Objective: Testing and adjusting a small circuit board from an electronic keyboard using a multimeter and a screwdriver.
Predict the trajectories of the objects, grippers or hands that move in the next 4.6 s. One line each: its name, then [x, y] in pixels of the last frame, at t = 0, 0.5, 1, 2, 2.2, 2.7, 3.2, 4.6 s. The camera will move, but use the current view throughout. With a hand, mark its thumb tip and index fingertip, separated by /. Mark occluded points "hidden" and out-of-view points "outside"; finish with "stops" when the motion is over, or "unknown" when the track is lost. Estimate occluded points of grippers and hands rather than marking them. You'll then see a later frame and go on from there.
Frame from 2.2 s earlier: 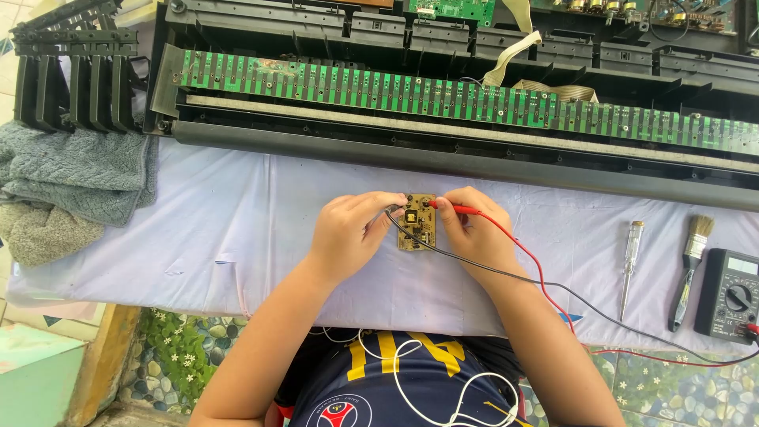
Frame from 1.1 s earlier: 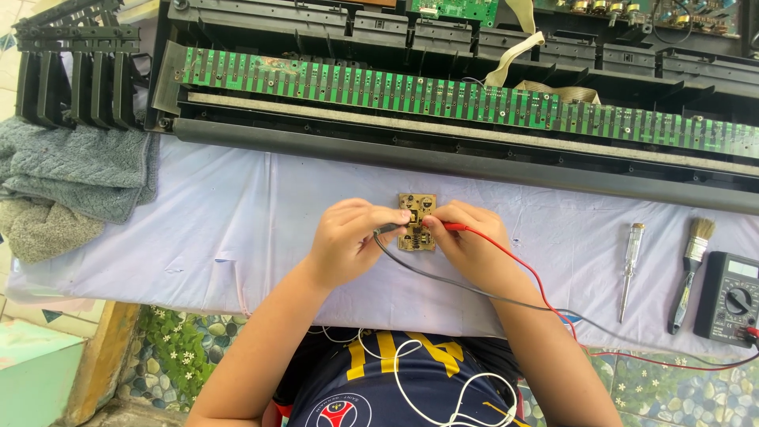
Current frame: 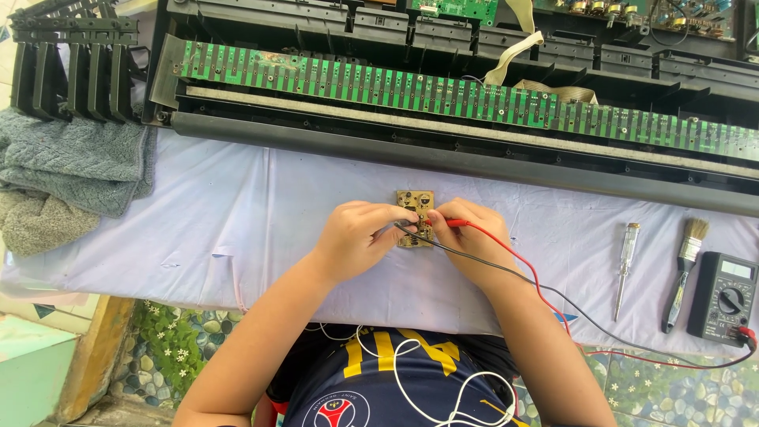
small tan circuit board: [415, 218] [415, 218] [415, 218] [415, 218] [415, 218] [414, 219] [446, 164] [455, 103]
red multimeter probe: [451, 222] [451, 222] [450, 221] [455, 223] [471, 213] [439, 227] [489, 191] [531, 77]
black multimeter probe: [402, 223] [403, 225] [406, 228] [405, 221] [403, 218] [402, 210] [414, 161] [450, 31]
left hand: [409, 222]/[416, 219] [415, 226]/[421, 219] [417, 229]/[424, 222] [414, 232]/[421, 231] [414, 227]/[418, 224] [406, 221]/[412, 218] [419, 165]/[430, 166] [452, 44]/[455, 37]
right hand: [431, 208]/[438, 227] [431, 208]/[437, 228] [432, 209]/[436, 224] [424, 218]/[419, 220] [456, 203]/[441, 192] [423, 226]/[422, 225] [456, 168]/[454, 164] [484, 63]/[509, 82]

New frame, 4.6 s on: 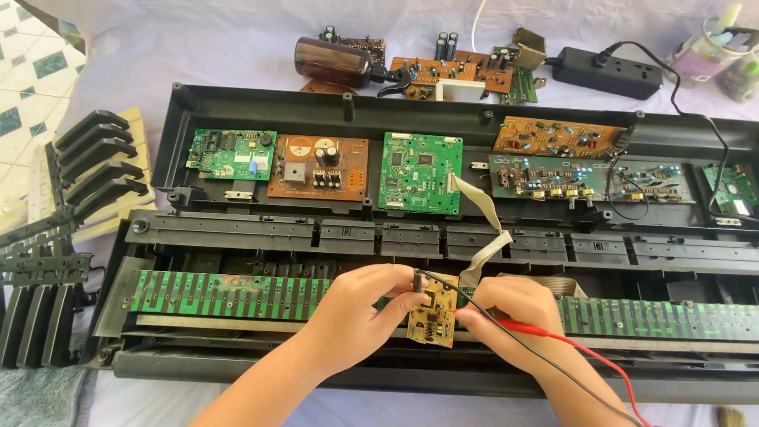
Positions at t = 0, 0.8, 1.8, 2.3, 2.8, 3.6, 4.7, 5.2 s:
red multimeter probe: [512, 325] [507, 326] [478, 317] [496, 307] [483, 307] stops
left hand: [421, 299]/[424, 285] [424, 308]/[422, 309] [418, 300]/[424, 291] [419, 294]/[424, 283] [413, 285]/[422, 281] [412, 293]/[424, 289] [415, 298]/[430, 290] [415, 298]/[429, 292]
right hand: [459, 309]/[489, 323] [466, 299]/[497, 327] [439, 311]/[448, 312] [467, 285]/[469, 299] [452, 287]/[460, 297] [451, 292]/[461, 300] [450, 293]/[459, 303] [450, 286]/[459, 297]

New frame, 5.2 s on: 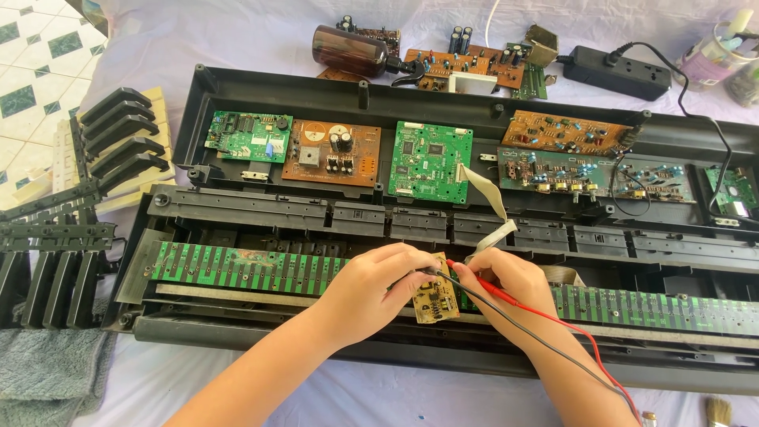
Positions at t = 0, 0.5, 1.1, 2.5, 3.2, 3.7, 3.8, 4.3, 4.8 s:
black multimeter probe: [428, 270] [429, 271] [429, 272] [431, 273] [431, 272] [431, 273] [431, 272] [428, 269] [433, 290]
left hand: [425, 273]/[438, 268] [425, 273]/[439, 267] [425, 274]/[439, 267] [425, 275]/[440, 270] [426, 274]/[440, 269] [426, 274]/[439, 269] [426, 275]/[440, 270] [425, 277]/[434, 268] [437, 293]/[444, 292]
right hand: [457, 267]/[465, 277] [454, 274]/[461, 282] [456, 272]/[463, 279] [455, 269]/[458, 269] [455, 280]/[456, 282] [458, 266]/[464, 274] [460, 266]/[466, 274] [461, 271]/[465, 293] [456, 276]/[466, 295]

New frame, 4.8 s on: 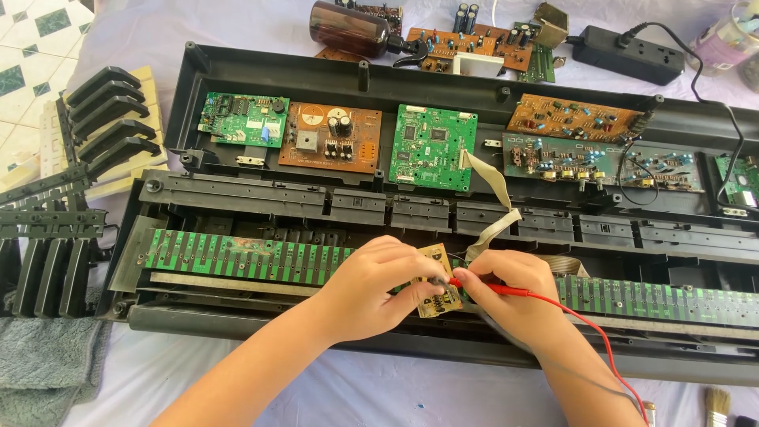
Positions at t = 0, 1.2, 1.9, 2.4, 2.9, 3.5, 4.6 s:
small tan circuit board: [435, 281] [432, 278] [433, 276] [434, 274] [434, 283] [436, 298] [428, 272]
red multimeter probe: [495, 288] [496, 294] [494, 296] [496, 295] [498, 298] [505, 299] [485, 309]
right hand: [459, 267]/[469, 286] [461, 269]/[478, 294] [463, 270]/[482, 299] [466, 267]/[481, 294] [462, 272]/[480, 296] [490, 270]/[492, 296] [468, 301]/[477, 306]

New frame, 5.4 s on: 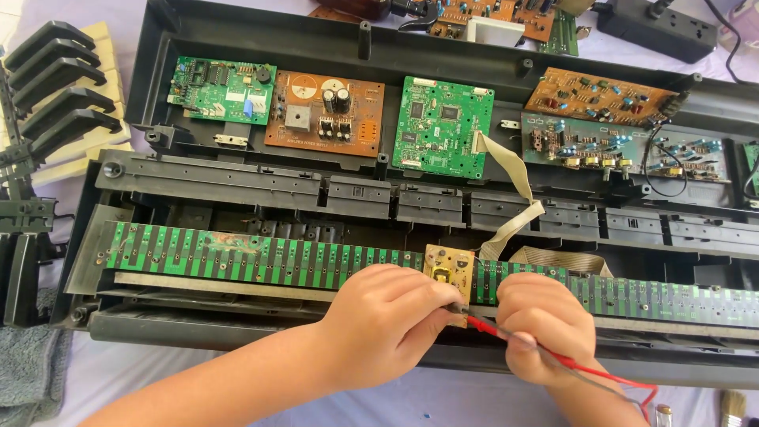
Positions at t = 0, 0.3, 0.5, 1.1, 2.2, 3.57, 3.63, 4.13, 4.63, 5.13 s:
small tan circuit board: [448, 282] [452, 282] [456, 282] [456, 284] [450, 300] [491, 343] [491, 343] [497, 344] [506, 346] [508, 340]
red multimeter probe: [510, 338] [526, 334] [525, 326] [523, 324] [474, 356] outside outside outside outside outside
black multimeter probe: [454, 308] [460, 314] [464, 314] [463, 308] [457, 291] [481, 418] [488, 423] outside outside outside
left hand: [449, 306]/[453, 304] [465, 315]/[459, 311] [469, 316]/[461, 311] [469, 318]/[459, 307] [454, 317]/[453, 307] outside/[472, 423] outside [478, 350]/[494, 305] [482, 350]/[506, 323] [480, 343]/[508, 316]
right hand: [517, 337]/[513, 337] [521, 318]/[520, 334] [507, 300]/[520, 323] [507, 301]/[522, 321] [456, 332]/[461, 319] outside/[478, 378] outside/[475, 396] outside outside outside

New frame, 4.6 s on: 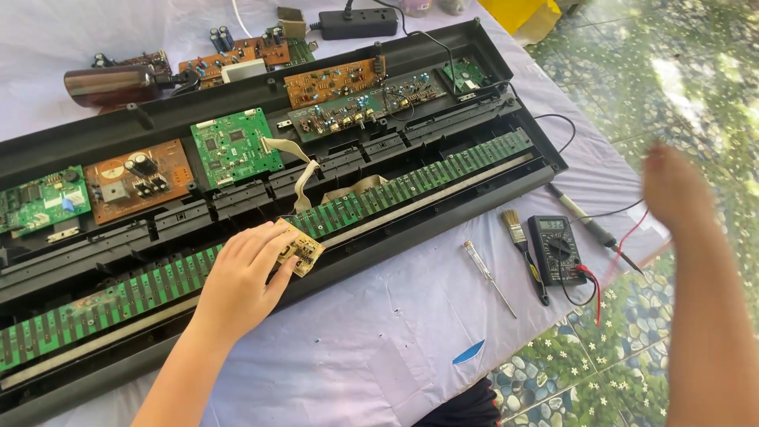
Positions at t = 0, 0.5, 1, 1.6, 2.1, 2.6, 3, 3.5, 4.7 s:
small tan circuit board: [295, 248] [299, 245] [293, 245] [286, 250] [290, 250] [286, 242] [293, 255] [290, 265] [286, 256]
red multimeter probe: [655, 154] [568, 184] [578, 198] [578, 198] [578, 198] [578, 198] [578, 198] [578, 198] hidden
black multimeter probe: [580, 230] [575, 190] [575, 202] [575, 202] [575, 202] [575, 202] [575, 202] [575, 202] hidden
clear-handled tester screwdriver: [486, 273] [486, 273] [472, 269] [495, 258] [504, 259] [500, 254] [469, 288] [355, 209] [328, 195]
left hand: [292, 261]/[294, 236] [291, 259]/[297, 232] [288, 256]/[278, 222] [283, 262]/[285, 235] [284, 268]/[281, 227] [279, 259]/[270, 220] [287, 271]/[288, 234] [285, 273]/[286, 240] [291, 266]/[270, 243]
right hand: [664, 155]/[661, 163] [563, 207]/[565, 190] [474, 290]/[482, 268] [511, 268]/[517, 253] [534, 271]/[531, 256] [495, 264]/[503, 251] [470, 294]/[464, 286] [337, 225]/[331, 219] [303, 192]/[308, 184]

